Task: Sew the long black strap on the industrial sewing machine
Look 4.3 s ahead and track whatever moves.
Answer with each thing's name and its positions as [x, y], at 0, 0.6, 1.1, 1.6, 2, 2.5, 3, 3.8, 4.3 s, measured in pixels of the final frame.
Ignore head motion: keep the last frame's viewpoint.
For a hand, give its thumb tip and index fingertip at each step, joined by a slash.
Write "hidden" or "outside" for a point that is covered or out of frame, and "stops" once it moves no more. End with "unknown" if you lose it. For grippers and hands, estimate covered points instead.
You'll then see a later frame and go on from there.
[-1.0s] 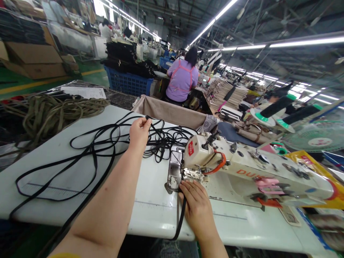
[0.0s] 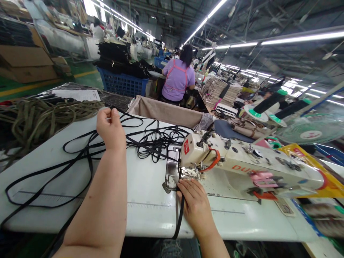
left hand: [115, 110]/[115, 112] [173, 152]/[176, 147] [170, 136]/[167, 141] [156, 122]/[154, 128] [145, 115]/[144, 117] [129, 109]/[126, 111] [117, 106]/[111, 105] [171, 149]/[172, 146] [157, 130]/[157, 128]

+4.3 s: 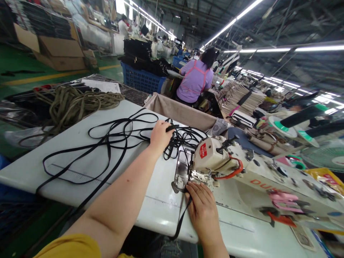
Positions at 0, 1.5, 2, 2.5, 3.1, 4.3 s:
long black strap: [171, 139] [164, 139] [163, 139] [163, 139] [161, 133] [167, 138]
left hand: [172, 129]/[173, 127] [134, 107]/[136, 111] [118, 104]/[126, 107] [123, 104]/[126, 106] [181, 137]/[185, 135] [160, 108]/[158, 111]

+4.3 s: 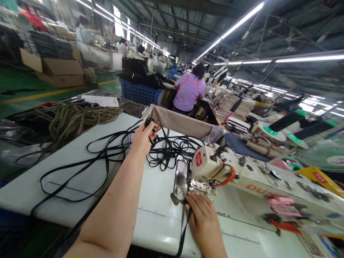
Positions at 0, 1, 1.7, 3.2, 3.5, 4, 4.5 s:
long black strap: [163, 148] [162, 151] [167, 151] [172, 154] stops
left hand: [155, 121]/[154, 123] [159, 136]/[155, 142] [173, 164]/[169, 164] [169, 148]/[161, 147] [168, 145]/[162, 141] [170, 145]/[162, 141] [170, 144]/[162, 140]
right hand: [190, 204]/[185, 196] [178, 191]/[176, 177] [198, 222]/[192, 226] [217, 238]/[209, 235] [217, 241]/[208, 235] [215, 235]/[204, 234] [213, 235]/[204, 236]

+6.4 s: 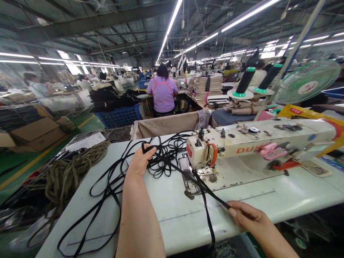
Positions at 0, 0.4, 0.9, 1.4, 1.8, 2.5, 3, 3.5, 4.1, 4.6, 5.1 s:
long black strap: [161, 157] [161, 158] [162, 160] [161, 158] [161, 158] [164, 160] [167, 160] [166, 163] [162, 163] [162, 163] [158, 164]
left hand: [156, 148]/[152, 150] [157, 148]/[153, 150] [154, 151]/[150, 148] [152, 148]/[146, 144] [151, 148]/[144, 143] [152, 148]/[144, 144] [160, 156]/[152, 152] [214, 231]/[215, 238] [174, 227]/[168, 235] [162, 223]/[156, 230] [160, 219]/[155, 227]
right hand: [228, 206]/[225, 205] [232, 218]/[224, 211] [233, 228]/[226, 227] [234, 229]/[224, 227] [233, 227]/[224, 227] [230, 224]/[228, 230] [232, 218]/[227, 222] [233, 217]/[231, 223] [234, 200]/[235, 208] [234, 201]/[236, 208] [232, 200]/[233, 206]

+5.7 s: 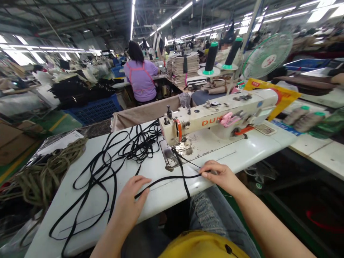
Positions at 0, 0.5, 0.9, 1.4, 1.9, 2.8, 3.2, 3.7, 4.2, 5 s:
left hand: [146, 187]/[150, 181] [184, 187]/[188, 188] [187, 194]/[187, 195] [192, 202]/[188, 200] [199, 206]/[197, 195] [194, 190]/[193, 194] [194, 192]/[192, 194] [193, 189]/[194, 194] [191, 187]/[192, 193] [194, 189]/[196, 188]
right hand: [201, 173]/[200, 173] [200, 182]/[196, 182] [205, 180]/[197, 179] [206, 178]/[200, 180] [204, 181]/[199, 181] [197, 187]/[194, 184] [195, 182]/[196, 188] [194, 182]/[196, 189] [198, 180]/[196, 186] [199, 182]/[195, 182]

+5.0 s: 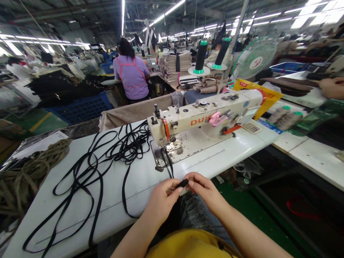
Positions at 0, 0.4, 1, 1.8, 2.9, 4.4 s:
left hand: [182, 188]/[185, 187] [177, 183]/[180, 185] [175, 200]/[175, 204] [176, 200]/[173, 205] [156, 210]/[151, 212] [181, 180]/[180, 176]
right hand: [187, 181]/[184, 181] [179, 201]/[176, 184] [185, 181]/[189, 187] [187, 176]/[192, 183] [175, 206]/[169, 196] [192, 176]/[188, 172]

